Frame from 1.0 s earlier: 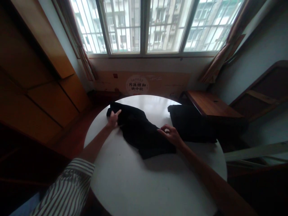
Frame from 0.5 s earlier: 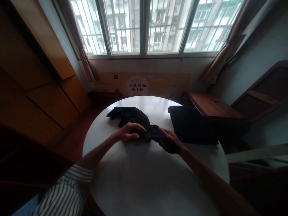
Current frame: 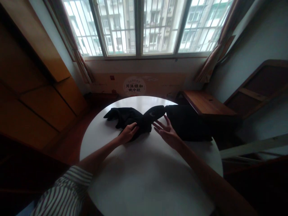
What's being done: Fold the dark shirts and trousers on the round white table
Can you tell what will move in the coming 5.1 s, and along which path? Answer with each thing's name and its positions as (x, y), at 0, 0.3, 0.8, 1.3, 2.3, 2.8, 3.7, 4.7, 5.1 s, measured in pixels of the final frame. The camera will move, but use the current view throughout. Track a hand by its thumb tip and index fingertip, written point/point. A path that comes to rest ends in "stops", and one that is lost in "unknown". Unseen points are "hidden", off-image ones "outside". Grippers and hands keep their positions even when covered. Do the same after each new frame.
black polo shirt with white sleeve stripes: (137, 121) (136, 120) (128, 134) (131, 127) (131, 117) (133, 125) (140, 152) (142, 140) (140, 140)
left hand: (140, 127)/(139, 130) (148, 136)/(148, 137) (104, 107)/(106, 107) (123, 122)/(117, 118) (128, 125)/(129, 119) (132, 129)/(134, 126) (116, 116)/(112, 121) (125, 106)/(124, 102) (133, 177)/(138, 164)
right hand: (158, 131)/(162, 115) (152, 135)/(155, 120) (169, 111)/(161, 116) (148, 126)/(153, 121) (148, 131)/(145, 129) (149, 134)/(139, 126) (181, 175)/(188, 180) (160, 108)/(158, 108) (158, 196)/(153, 171)

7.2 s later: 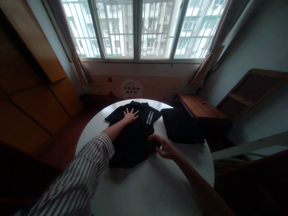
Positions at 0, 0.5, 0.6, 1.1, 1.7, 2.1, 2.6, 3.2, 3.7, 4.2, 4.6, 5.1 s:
black polo shirt with white sleeve stripes: (133, 135) (133, 132) (133, 131) (133, 142) (132, 142) (132, 141) (132, 149) (133, 149) (131, 149) (130, 143) stops
left hand: (139, 116)/(139, 111) (131, 163)/(137, 153) (122, 158)/(130, 151) (117, 164)/(116, 168) (113, 115)/(113, 114) (122, 118)/(123, 116) (129, 119)/(126, 113) (127, 121)/(128, 118) (125, 213)/(128, 186) (117, 179)/(119, 180) (115, 178)/(120, 175) (95, 169)/(100, 168)
right hand: (156, 148)/(150, 142) (159, 134)/(161, 142) (164, 132)/(165, 141) (160, 137)/(160, 151) (146, 183)/(135, 159) (128, 186)/(128, 181) (135, 139)/(135, 141) (149, 128)/(148, 124) (143, 185)/(142, 186) (159, 171)/(148, 166) (160, 171)/(149, 164) (165, 162)/(156, 157)

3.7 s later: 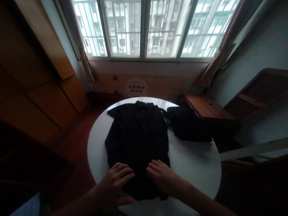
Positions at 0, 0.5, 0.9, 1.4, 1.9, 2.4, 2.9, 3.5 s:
black polo shirt with white sleeve stripes: (139, 143) (138, 137) (140, 137) (139, 137) (138, 151) (139, 146) (139, 138) (140, 139)
left hand: (135, 198)/(137, 176) (127, 169)/(129, 170) (125, 169)/(129, 166) (107, 159)/(111, 159) (96, 144)/(101, 148) (134, 115)/(132, 110) unknown
right hand: (151, 176)/(149, 177) (167, 164)/(156, 159) (168, 163)/(157, 157) (173, 156)/(164, 151) (158, 157)/(154, 154) (138, 123)/(138, 118) (148, 109)/(147, 106) (142, 107)/(145, 106)

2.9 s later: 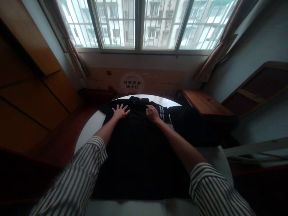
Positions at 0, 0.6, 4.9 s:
right hand: (146, 110)/(145, 106) (139, 107)/(142, 106) (154, 125)/(154, 124)

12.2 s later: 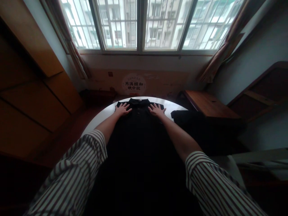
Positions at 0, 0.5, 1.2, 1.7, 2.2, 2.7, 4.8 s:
black polo shirt with white sleeve stripes: (142, 146) (139, 149) (139, 158) (140, 162) (140, 159) (142, 159) (138, 157)
left hand: (132, 109)/(129, 104) (124, 109)/(124, 106) (84, 190)/(82, 190) (88, 168)/(91, 162) (107, 163)/(113, 149) outside/(85, 212) (76, 127)/(79, 125)
right hand: (148, 107)/(151, 105) (142, 163)/(137, 145) outside outside outside outside/(210, 213) (194, 128)/(188, 126)

